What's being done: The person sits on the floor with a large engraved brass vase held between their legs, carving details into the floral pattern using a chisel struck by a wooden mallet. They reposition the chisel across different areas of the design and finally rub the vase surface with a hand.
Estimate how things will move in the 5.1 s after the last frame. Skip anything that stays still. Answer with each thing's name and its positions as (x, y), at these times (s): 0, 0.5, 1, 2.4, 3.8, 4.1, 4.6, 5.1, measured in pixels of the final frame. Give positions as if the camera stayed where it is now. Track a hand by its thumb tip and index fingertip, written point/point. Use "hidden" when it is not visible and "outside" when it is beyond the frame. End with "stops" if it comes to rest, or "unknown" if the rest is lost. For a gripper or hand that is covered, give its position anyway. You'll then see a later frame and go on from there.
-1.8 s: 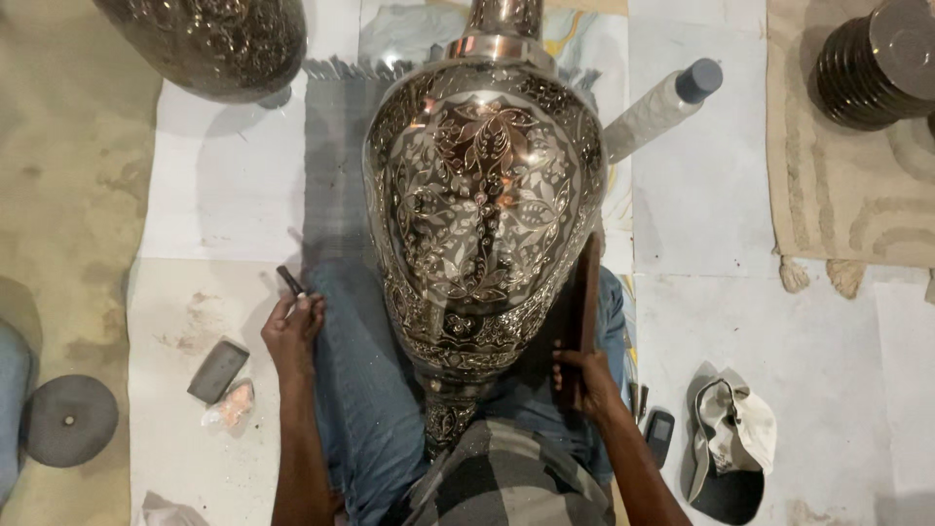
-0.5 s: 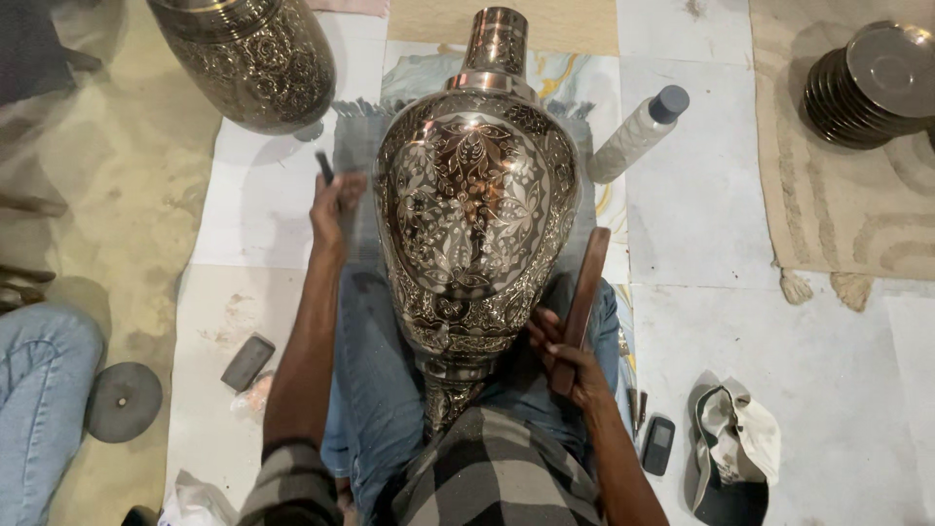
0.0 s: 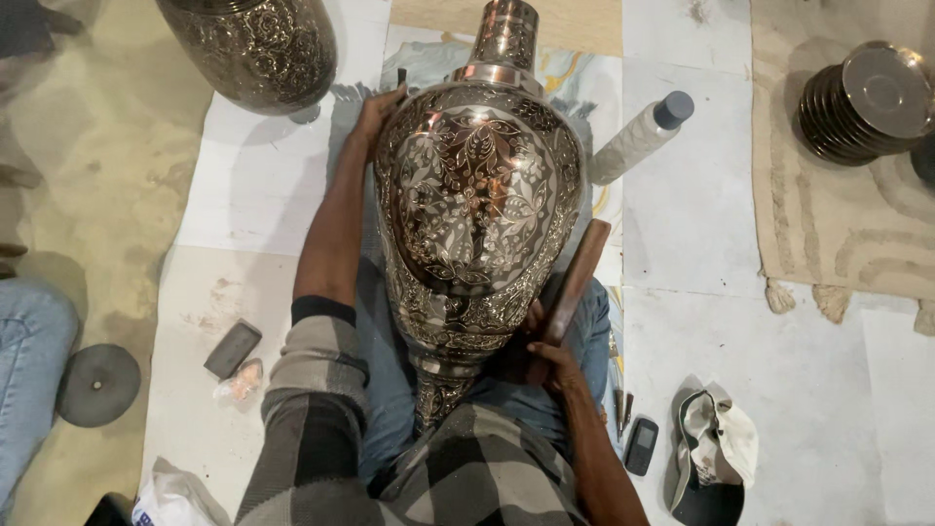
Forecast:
small dark metal chisel: (402, 80) (408, 86) (404, 84) (302, 267) (456, 228) (454, 221) (449, 202) (444, 205)
wooden stick mallet: (570, 300) (567, 299) (558, 304) (573, 341) (449, 185) (443, 179) (384, 130) (414, 139)
left hand: (425, 49)/(441, 67) (426, 68)/(442, 90) (427, 68)/(451, 95) (324, 282)/(311, 256) (461, 222)/(442, 201) (453, 217)/(438, 192) (454, 212)/(452, 188) (458, 216)/(443, 189)
right hand: (520, 332)/(515, 319) (518, 330)/(514, 318) (518, 327)/(515, 328) (550, 385)/(563, 376) (589, 267)/(563, 202) (563, 217)/(534, 150) (540, 206)/(522, 139) (542, 212)/(521, 129)

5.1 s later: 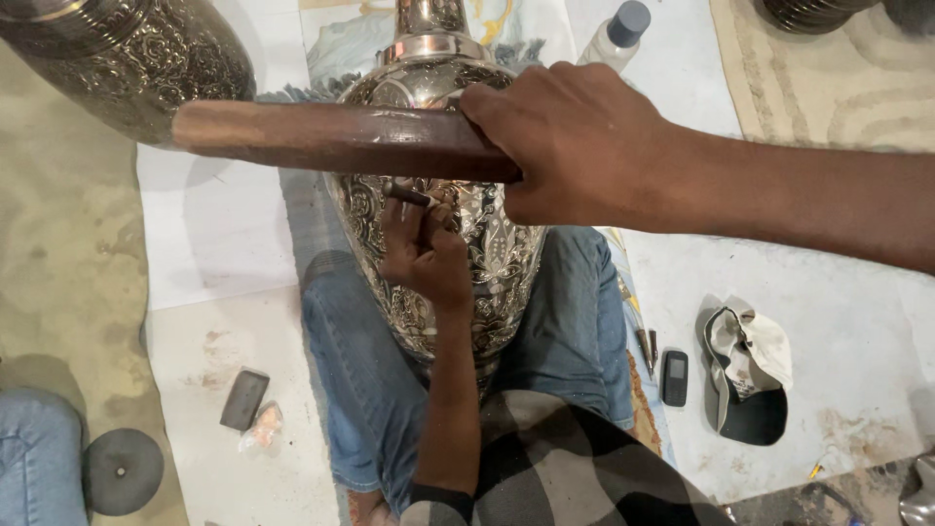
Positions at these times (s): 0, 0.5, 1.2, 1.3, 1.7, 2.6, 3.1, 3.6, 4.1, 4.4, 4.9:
small dark metal chisel: (413, 197) (420, 190) (430, 194) (435, 198) (439, 196) (431, 189) (444, 195) hidden hidden hidden hidden
wooden stick mallet: (358, 140) (339, 132) (348, 142) (414, 162) (427, 161) (614, 231) (452, 143) (379, 188) (368, 183) (374, 182) (397, 185)
left hand: (431, 204)/(407, 181) (435, 201)/(430, 178) (437, 203)/(427, 176) (438, 205)/(434, 177) (445, 201)/(433, 172) (444, 197)/(426, 165) (454, 208)/(439, 184) (428, 220)/(416, 196) (423, 223)/(414, 196) (424, 219)/(404, 189) (428, 223)/(418, 191)
right hand: (518, 180)/(470, 96) (550, 165)/(511, 112) (548, 177)/(517, 127) (555, 179)/(525, 127) (562, 174)/(543, 124) (577, 326)/(589, 307) (584, 233)/(567, 180) (548, 178)/(500, 133) (525, 179)/(495, 138) (543, 177)/(512, 142) (537, 191)/(499, 141)

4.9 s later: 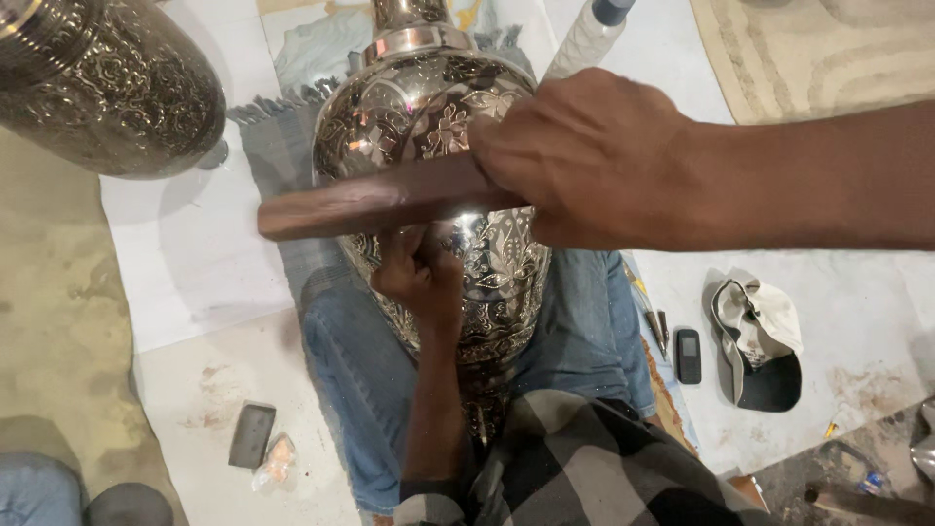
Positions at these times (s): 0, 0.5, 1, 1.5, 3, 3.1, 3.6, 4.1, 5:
small dark metal chisel: hidden (429, 217) (429, 217) (428, 214) (410, 195) stops
wooden stick mallet: (397, 196) (343, 187) (410, 182) (352, 179) (295, 140) (369, 164) (329, 138) (248, 73) (383, 163)
left hand: (425, 229)/(413, 197) (431, 232)/(420, 204) (438, 222)/(427, 199) (434, 226)/(418, 193) (427, 208)/(416, 184) (429, 208)/(417, 183) (428, 205)/(420, 184) (432, 205)/(417, 185) (422, 209)/(396, 184)
right hand: (545, 187)/(501, 139) (551, 181)/(503, 124) (561, 168)/(522, 125) (570, 169)/(530, 119) (511, 139)/(490, 103) (506, 147)/(477, 99) (516, 151)/(485, 98) (494, 150)/(475, 111) (535, 141)/(519, 113)

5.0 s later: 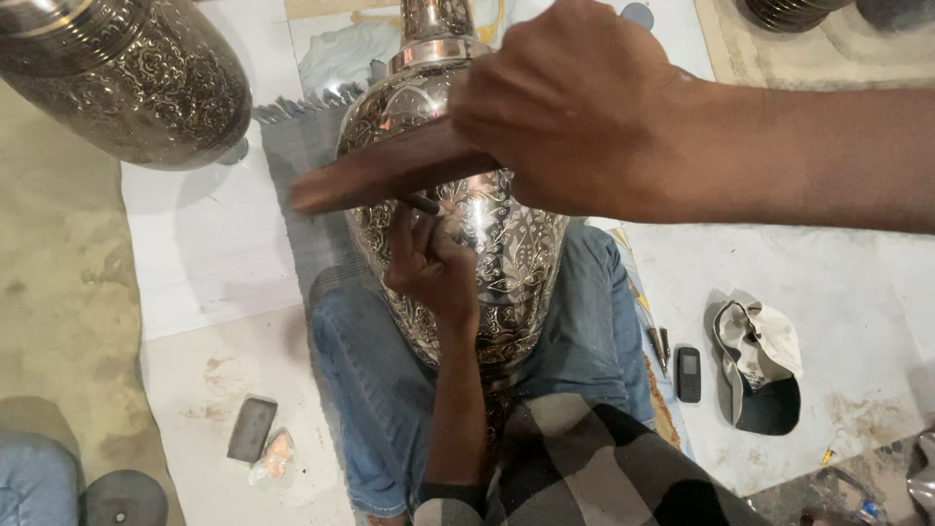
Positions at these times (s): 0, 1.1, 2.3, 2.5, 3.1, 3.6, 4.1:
small dark metal chisel: (422, 205) (420, 206) (400, 187) (429, 159) (464, 159) (470, 161) (472, 163)
wooden stick mallet: (402, 165) (427, 123) (577, 108) (623, 198) (570, 44) (456, 63) (474, 105)
left hand: (434, 214)/(410, 188) (443, 210)/(432, 197) (424, 199)/(400, 172) (437, 181)/(430, 142) (457, 181)/(455, 144) (463, 183)/(457, 142) (458, 181)/(464, 147)
right hand: (548, 152)/(534, 125) (576, 169)/(551, 127) (570, 229)/(581, 203) (593, 295)/(600, 275) (604, 172)/(608, 115) (593, 161)/(588, 120) (607, 156)/(595, 123)

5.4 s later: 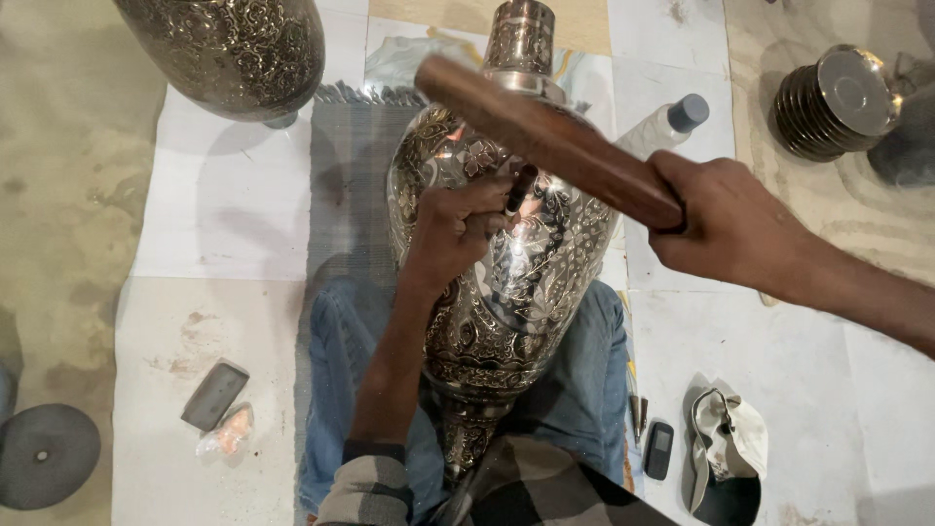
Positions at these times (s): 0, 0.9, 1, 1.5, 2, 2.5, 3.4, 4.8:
small dark metal chisel: (519, 191) (511, 189) (514, 181) (497, 155) (497, 148) (497, 150) (487, 147) (482, 141)
wooden stick mallet: (552, 143) (537, 145) (536, 91) (579, 111) (574, 71) (519, 98) (498, 89) (495, 85)
left hand: (498, 207)/(516, 175) (497, 210)/(509, 166) (492, 209)/(508, 169) (491, 188)/(494, 147) (481, 175)/(497, 138) (490, 183)/(498, 140) (479, 186)/(489, 142) (477, 164)/(493, 130)
right hand: (651, 235)/(659, 201) (637, 211)/(641, 172) (632, 199)/(642, 161) (626, 235)/(640, 190) (650, 183)/(650, 152) (631, 163)/(618, 134) (597, 171)/(594, 145) (609, 160)/(608, 130)

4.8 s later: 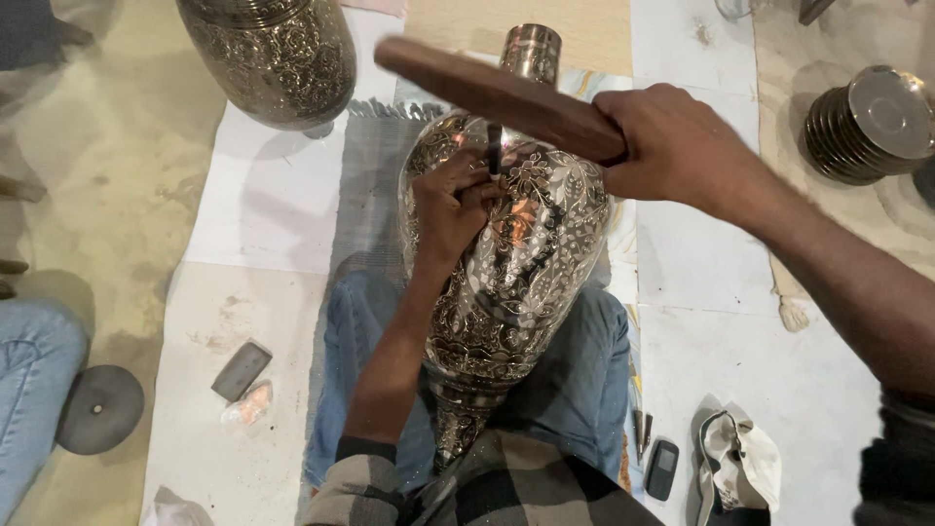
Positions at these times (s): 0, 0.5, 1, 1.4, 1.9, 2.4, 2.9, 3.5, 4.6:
small dark metal chisel: (494, 152) (501, 152) (513, 154) (524, 154) (535, 174) (538, 178) (547, 162) (598, 246) (594, 271)
wooden stick mallet: (504, 101) (513, 80) (518, 77) (542, 74) (636, 103) (576, 126) (643, 255) (675, 320) (786, 370)
left hand: (489, 174)/(503, 142) (490, 179)/(505, 142) (504, 171)/(515, 139) (512, 175)/(525, 141) (516, 187)/(534, 180) (518, 189)/(531, 178) (543, 189)/(552, 159) (560, 235)/(595, 241) (545, 249)/(589, 262)
right hand: (610, 171)/(610, 143) (614, 181)/(613, 154) (613, 171)/(621, 140) (644, 179)/(648, 159) (620, 221)/(638, 190) (634, 238)/(645, 210) (577, 338)/(593, 331) (601, 391)/(621, 374) (610, 350)/(627, 347)

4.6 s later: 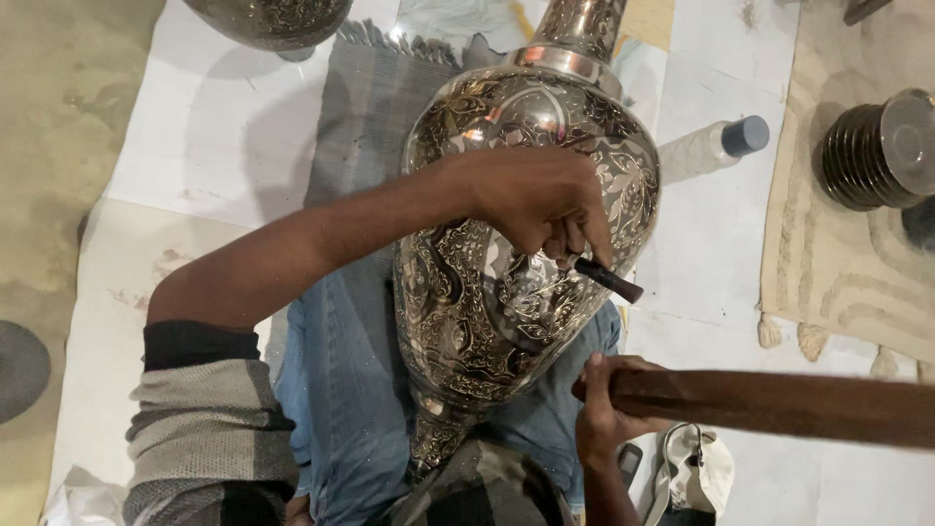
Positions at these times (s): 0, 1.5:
wooden stick mallet: (774, 405) (728, 326)

